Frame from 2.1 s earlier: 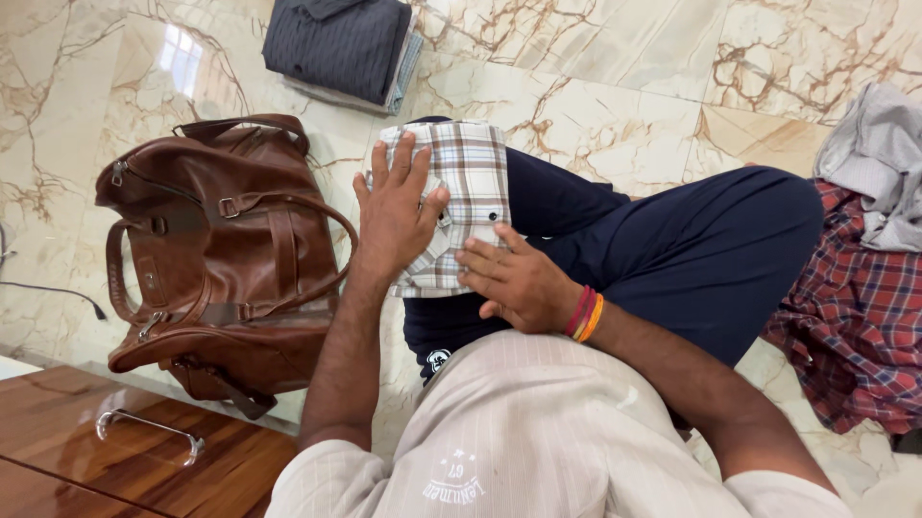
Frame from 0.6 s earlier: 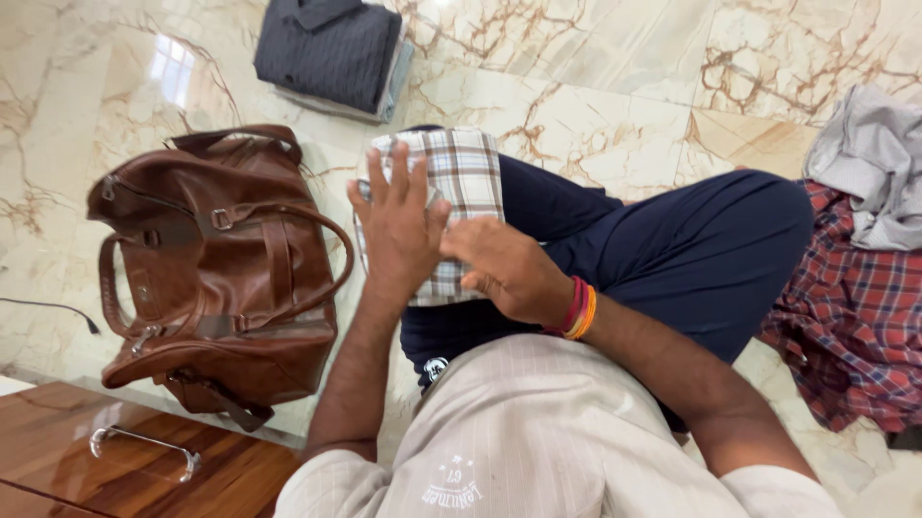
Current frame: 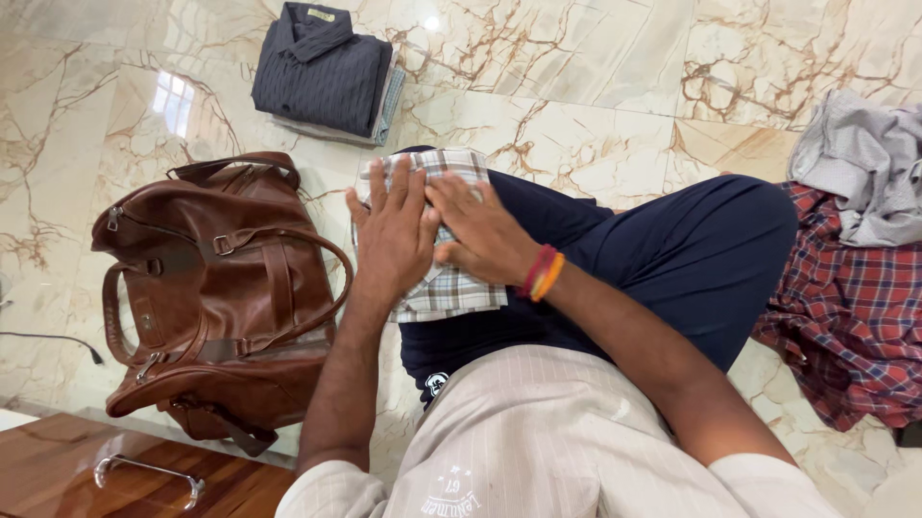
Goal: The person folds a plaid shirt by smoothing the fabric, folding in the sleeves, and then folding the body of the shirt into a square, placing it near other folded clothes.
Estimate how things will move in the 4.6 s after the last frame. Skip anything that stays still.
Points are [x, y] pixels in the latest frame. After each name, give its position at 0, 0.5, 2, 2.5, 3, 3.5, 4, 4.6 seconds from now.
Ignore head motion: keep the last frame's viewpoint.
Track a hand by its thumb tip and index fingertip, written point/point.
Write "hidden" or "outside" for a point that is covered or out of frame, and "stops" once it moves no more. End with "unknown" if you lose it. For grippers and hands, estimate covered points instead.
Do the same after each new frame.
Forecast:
white and brown plaid shirt: [435, 235] [436, 227] [433, 218] [434, 233] [439, 232] [434, 238] [451, 253] [445, 238]
left hand: [431, 209]/[414, 172] [399, 188]/[365, 157] [379, 252]/[366, 252] [379, 241]/[382, 221] [448, 232]/[406, 191] [447, 222]/[418, 183] [447, 222]/[396, 174] [467, 258]/[442, 211]
right hand: [437, 256]/[439, 183] [490, 207]/[510, 158] [494, 241]/[501, 212] [488, 224]/[467, 200] [437, 214]/[449, 156] [459, 262]/[453, 195] [437, 215]/[449, 168] [456, 302]/[455, 228]

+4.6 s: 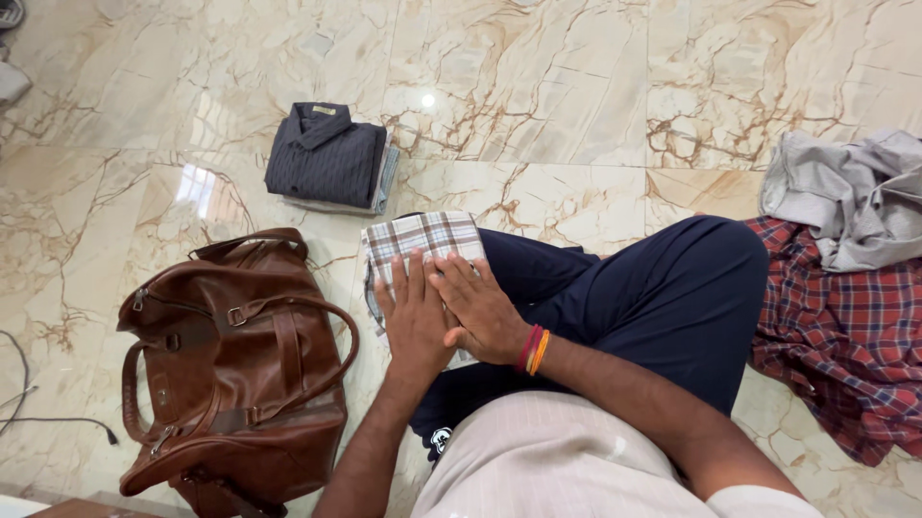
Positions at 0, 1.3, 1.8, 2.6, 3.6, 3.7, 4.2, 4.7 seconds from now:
white and brown plaid shirt: [429, 281] [407, 264] [410, 285] [422, 284] [427, 296] [423, 300] [420, 300] [412, 290]
left hand: [452, 298]/[425, 257] [363, 294]/[356, 277] [346, 315]/[357, 316] [421, 278]/[378, 242] [438, 266]/[412, 238] [439, 266]/[411, 239] [446, 270]/[408, 242] [435, 267]/[395, 238]
right hand: [443, 337]/[438, 271] [458, 260]/[450, 236] [472, 288]/[451, 289] [429, 246]/[426, 208] [450, 397]/[438, 329] [442, 402]/[426, 330] [433, 420]/[398, 366] [429, 396]/[416, 383]

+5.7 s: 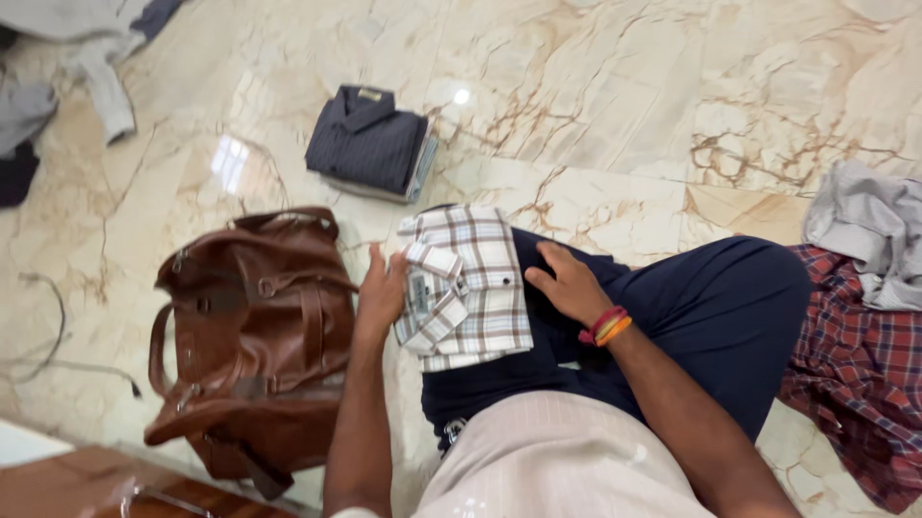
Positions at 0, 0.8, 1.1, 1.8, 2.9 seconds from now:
white and brown plaid shirt: [461, 286] [455, 280] [435, 264] [457, 273] [451, 269]
left hand: [403, 255]/[379, 244] [411, 307]/[414, 301] [303, 252]/[348, 243] [408, 305]/[407, 286] [453, 314]/[422, 280]
right hand: [531, 271]/[541, 243] [501, 250]/[492, 241] [512, 289]/[498, 254] [526, 284]/[518, 267] [471, 319]/[480, 255]

